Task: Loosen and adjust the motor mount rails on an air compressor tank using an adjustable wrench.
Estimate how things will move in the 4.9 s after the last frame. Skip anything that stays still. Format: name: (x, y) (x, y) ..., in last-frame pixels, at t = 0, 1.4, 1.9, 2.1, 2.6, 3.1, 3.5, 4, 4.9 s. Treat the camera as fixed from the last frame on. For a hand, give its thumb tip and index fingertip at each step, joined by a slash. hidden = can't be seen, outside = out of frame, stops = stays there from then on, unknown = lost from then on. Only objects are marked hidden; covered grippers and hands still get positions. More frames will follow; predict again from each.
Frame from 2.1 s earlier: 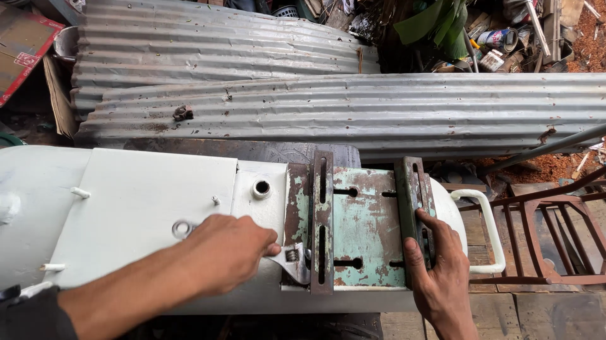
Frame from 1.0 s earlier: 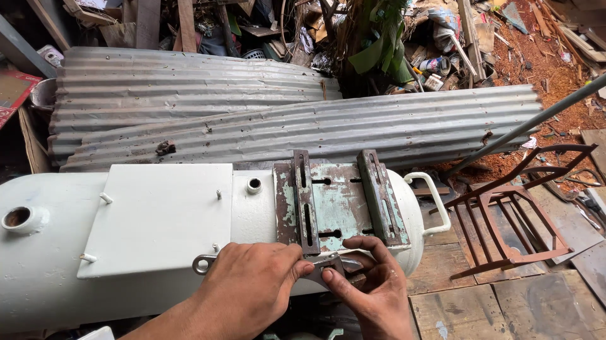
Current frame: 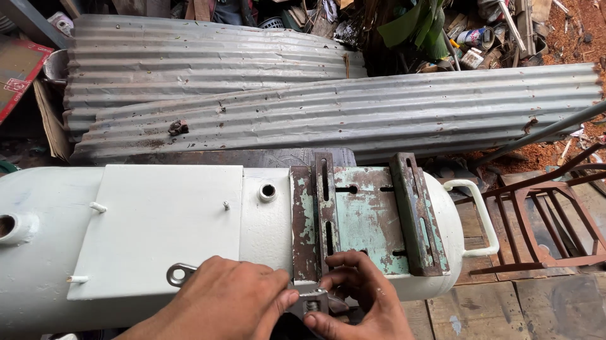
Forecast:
silver adjustable wrench: (258, 291) (258, 234) (265, 230) (263, 230) (257, 247) (261, 227) (244, 215) (258, 260) (254, 234)
left hand: (290, 297)/(266, 304) (278, 231)/(272, 243) (287, 231)/(281, 242) (278, 232)/(284, 238) (274, 250)/(277, 253) (284, 225)/(268, 236) (266, 218)/(254, 224) (282, 273)/(266, 279) (278, 236)/(265, 246)
right hand: (315, 309)/(334, 257) (414, 215)/(428, 210) (415, 214)/(428, 208) (413, 214)/(426, 208) (410, 216)/(424, 213) (408, 221)/(429, 208) (370, 252)/(381, 234) (306, 293)/(321, 281) (418, 214)/(437, 202)

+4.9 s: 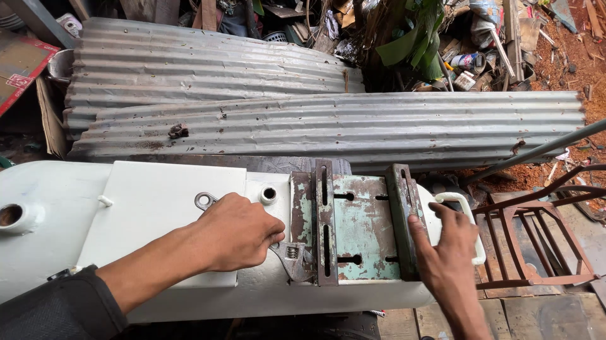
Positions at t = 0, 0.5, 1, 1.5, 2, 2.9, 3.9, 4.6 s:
silver adjustable wrench: (254, 232) (262, 225) (258, 232) (257, 236) (260, 236) (262, 235) (261, 243) (256, 244)
left hand: (277, 235)/(264, 244) (283, 225)/(265, 236) (275, 236)/(276, 240) (267, 243)/(280, 238) (267, 245)/(274, 238) (271, 244)/(277, 233) (270, 250)/(274, 242) (268, 255)/(275, 245)
right hand: (411, 220)/(429, 210) (401, 216)/(418, 207) (400, 215)/(418, 209) (398, 216)/(417, 209) (397, 216)/(416, 210) (393, 216)/(414, 210) stops

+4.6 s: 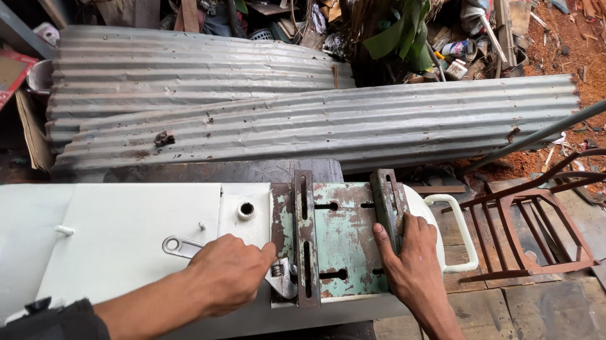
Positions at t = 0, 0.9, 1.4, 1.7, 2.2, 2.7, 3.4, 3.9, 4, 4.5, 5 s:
silver adjustable wrench: (232, 262) (232, 266) (230, 261) (232, 258) (223, 280) (234, 257) (201, 265) outside outside (201, 335) (233, 252)
left hand: (245, 273)/(254, 261) (244, 272)/(251, 262) (280, 279)/(254, 269) (283, 297)/(256, 265) (288, 303)/(254, 276) (282, 299)/(257, 264) (263, 320)/(223, 278) outside outside outside (264, 262)/(262, 259)
right hand: (377, 230)/(402, 223) (375, 230)/(400, 222) (377, 227)/(400, 223) (377, 229)/(400, 221) (376, 230)/(400, 223) (377, 230)/(401, 225) (393, 228)/(406, 216) outside/(380, 329) outside/(394, 325) (410, 232)/(420, 224) (395, 218)/(404, 211)

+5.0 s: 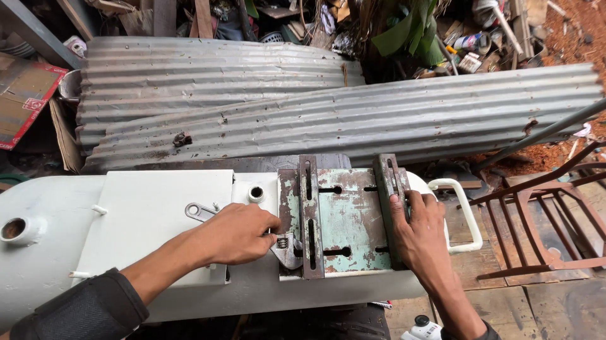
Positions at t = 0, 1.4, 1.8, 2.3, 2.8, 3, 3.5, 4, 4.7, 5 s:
silver adjustable wrench: (244, 231) (244, 236) (241, 238) (242, 240) (244, 240) (245, 241) (246, 240) (243, 246) (244, 250) (243, 253)
left hand: (272, 240)/(271, 239) (285, 248)/(280, 237) (279, 245)/(276, 238) (283, 244)/(280, 241) (291, 243)/(277, 246) (291, 243)/(278, 247) (292, 247)/(280, 242) (282, 256)/(262, 254) (287, 265)/(260, 254) (290, 268)/(259, 258)

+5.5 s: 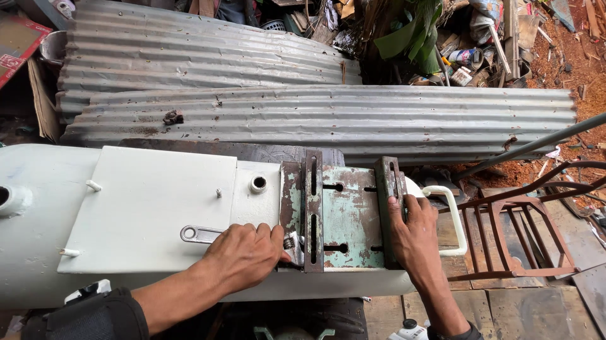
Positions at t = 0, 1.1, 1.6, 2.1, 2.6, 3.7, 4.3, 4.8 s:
silver adjustable wrench: (244, 241) (241, 245) (251, 293) (241, 309) (266, 315) (246, 312) (248, 273) (263, 259)
left hand: (292, 255)/(260, 248) (291, 253)/(257, 250) (270, 281)/(263, 273) (249, 305)/(249, 278) (278, 321)/(269, 323) (215, 223)/(223, 220) (230, 209)/(238, 225) (239, 205)/(245, 220)
right hand: (392, 202)/(402, 198) (388, 201)/(399, 197) (388, 201)/(393, 192) (391, 203)/(389, 190) (355, 279)/(376, 262) (245, 322)/(229, 332) (257, 269)/(234, 273) (270, 261)/(248, 265)

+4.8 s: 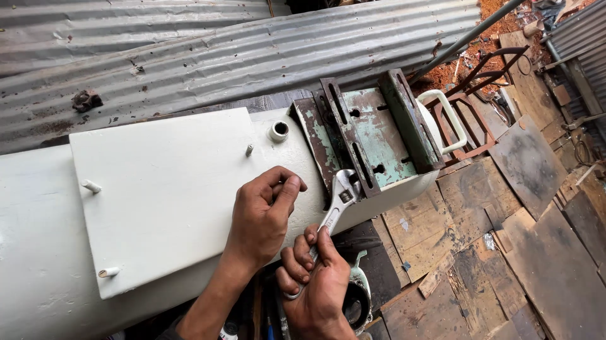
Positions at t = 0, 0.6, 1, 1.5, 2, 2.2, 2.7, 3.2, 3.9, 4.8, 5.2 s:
silver adjustable wrench: (324, 229) (326, 233) (344, 253) (353, 258) (365, 252) (356, 254) (336, 282) (314, 248) (315, 243) (325, 250) (304, 272)
left hand: (296, 180)/(302, 195) (294, 185)/(303, 199) (293, 188)/(297, 201) (296, 191)/(297, 202) (293, 191)/(296, 202) (294, 190)/(297, 202) (297, 192)/(299, 205) (291, 192)/(299, 202) (290, 196)/(300, 201) (297, 194)/(297, 201) (300, 200)/(299, 208)
right hand: (330, 230)/(313, 240) (334, 230)/(316, 240) (347, 256)/(333, 270) (359, 261)/(349, 280) (374, 255)/(368, 272) (365, 258)/(354, 274) (330, 289)/(325, 287) (311, 243)/(310, 241) (319, 237)/(311, 229) (319, 241)/(313, 244) (298, 270)/(291, 264)

